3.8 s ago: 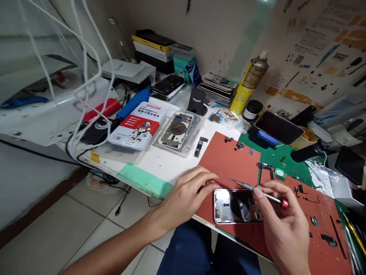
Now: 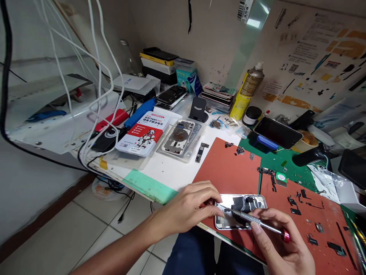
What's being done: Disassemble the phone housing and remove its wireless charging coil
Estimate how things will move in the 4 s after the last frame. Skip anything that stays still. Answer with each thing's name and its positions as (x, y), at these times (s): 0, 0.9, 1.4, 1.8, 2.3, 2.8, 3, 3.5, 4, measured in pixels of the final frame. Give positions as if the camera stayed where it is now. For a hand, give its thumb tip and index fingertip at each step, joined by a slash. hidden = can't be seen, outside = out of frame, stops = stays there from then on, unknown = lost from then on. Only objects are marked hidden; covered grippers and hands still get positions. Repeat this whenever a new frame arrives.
open silver phone housing with black coil: (240, 212) (247, 211) stops
silver screwdriver with red cap: hidden (254, 238) (253, 236) (252, 236) (248, 232) stops
left hand: (223, 212)/(221, 207) (229, 236)/(229, 206) (229, 235)/(228, 203) (228, 235)/(228, 203) (230, 234)/(229, 204) (231, 233)/(229, 204) (231, 232)/(229, 203) (230, 230)/(230, 205) (229, 228)/(230, 207)

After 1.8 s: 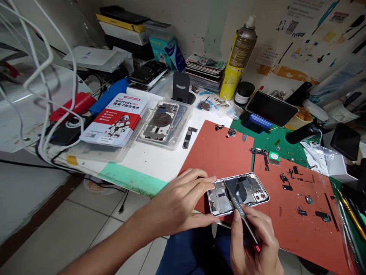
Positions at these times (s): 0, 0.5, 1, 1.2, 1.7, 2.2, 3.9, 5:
open silver phone housing with black coil: (237, 194) (237, 193) (238, 192) (238, 192) (238, 191) (238, 192) (249, 202) (245, 224)
silver screwdriver with red cap: (243, 217) (239, 215) (240, 213) (239, 213) (240, 213) (240, 212) (293, 263) (279, 254)
left hand: (219, 219)/(218, 188) (220, 218)/(218, 189) (221, 218)/(219, 188) (221, 216)/(219, 188) (220, 214)/(219, 189) (220, 212)/(220, 192) (231, 225)/(237, 193) (259, 229)/(241, 221)
right hand: (234, 217)/(244, 217) (235, 210)/(237, 213) (236, 210)/(240, 211) (237, 208)/(240, 209) (237, 209)/(243, 207) (237, 209)/(242, 207) (289, 234)/(267, 242) (254, 241)/(246, 229)

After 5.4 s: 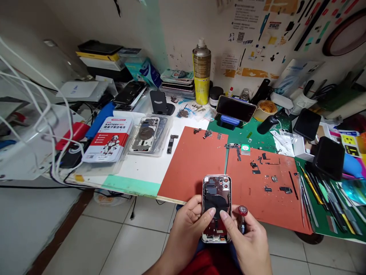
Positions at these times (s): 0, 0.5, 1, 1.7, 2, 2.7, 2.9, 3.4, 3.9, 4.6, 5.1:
left hand: (220, 207)/(216, 205) (220, 211)/(217, 205) (221, 212)/(218, 203) (222, 212)/(218, 199) (224, 214)/(219, 200) (225, 211)/(219, 201) (225, 210)/(219, 200) (223, 206)/(219, 202) (224, 207)/(219, 198) (221, 197)/(217, 195) (221, 195)/(217, 189)

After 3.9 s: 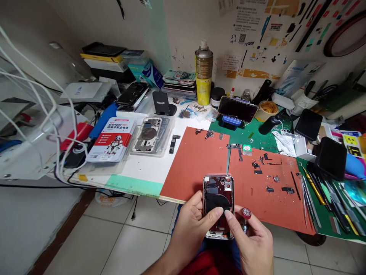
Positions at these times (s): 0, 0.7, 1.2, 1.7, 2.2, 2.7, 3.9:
left hand: (227, 207)/(222, 197) (224, 196)/(220, 195) (224, 195)/(220, 188) (229, 217)/(221, 195) (226, 214)/(222, 195) (225, 208)/(221, 195) (209, 193)/(214, 183)

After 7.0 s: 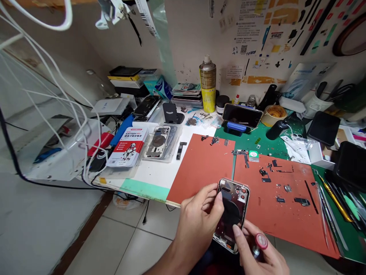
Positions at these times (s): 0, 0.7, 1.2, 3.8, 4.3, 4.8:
open silver phone housing with black coil: (230, 215) (225, 211) (227, 212) hidden hidden (219, 210)
silver screwdriver with red cap: hidden (260, 237) (252, 225) hidden hidden (252, 226)
left hand: (217, 194)/(222, 190) (230, 217)/(225, 203) (224, 221)/(223, 210) unknown

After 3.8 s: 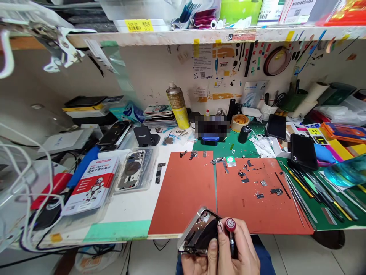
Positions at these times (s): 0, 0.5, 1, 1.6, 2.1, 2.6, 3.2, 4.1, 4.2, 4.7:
open silver phone housing with black coil: hidden hidden (208, 225) (211, 222) (212, 220) (212, 219) (210, 218) (208, 216) (208, 215) (210, 214)
silver screwdriver with red cap: hidden hidden (239, 231) (239, 227) (237, 222) (237, 221) (237, 222) (237, 223) (242, 228) (242, 213)

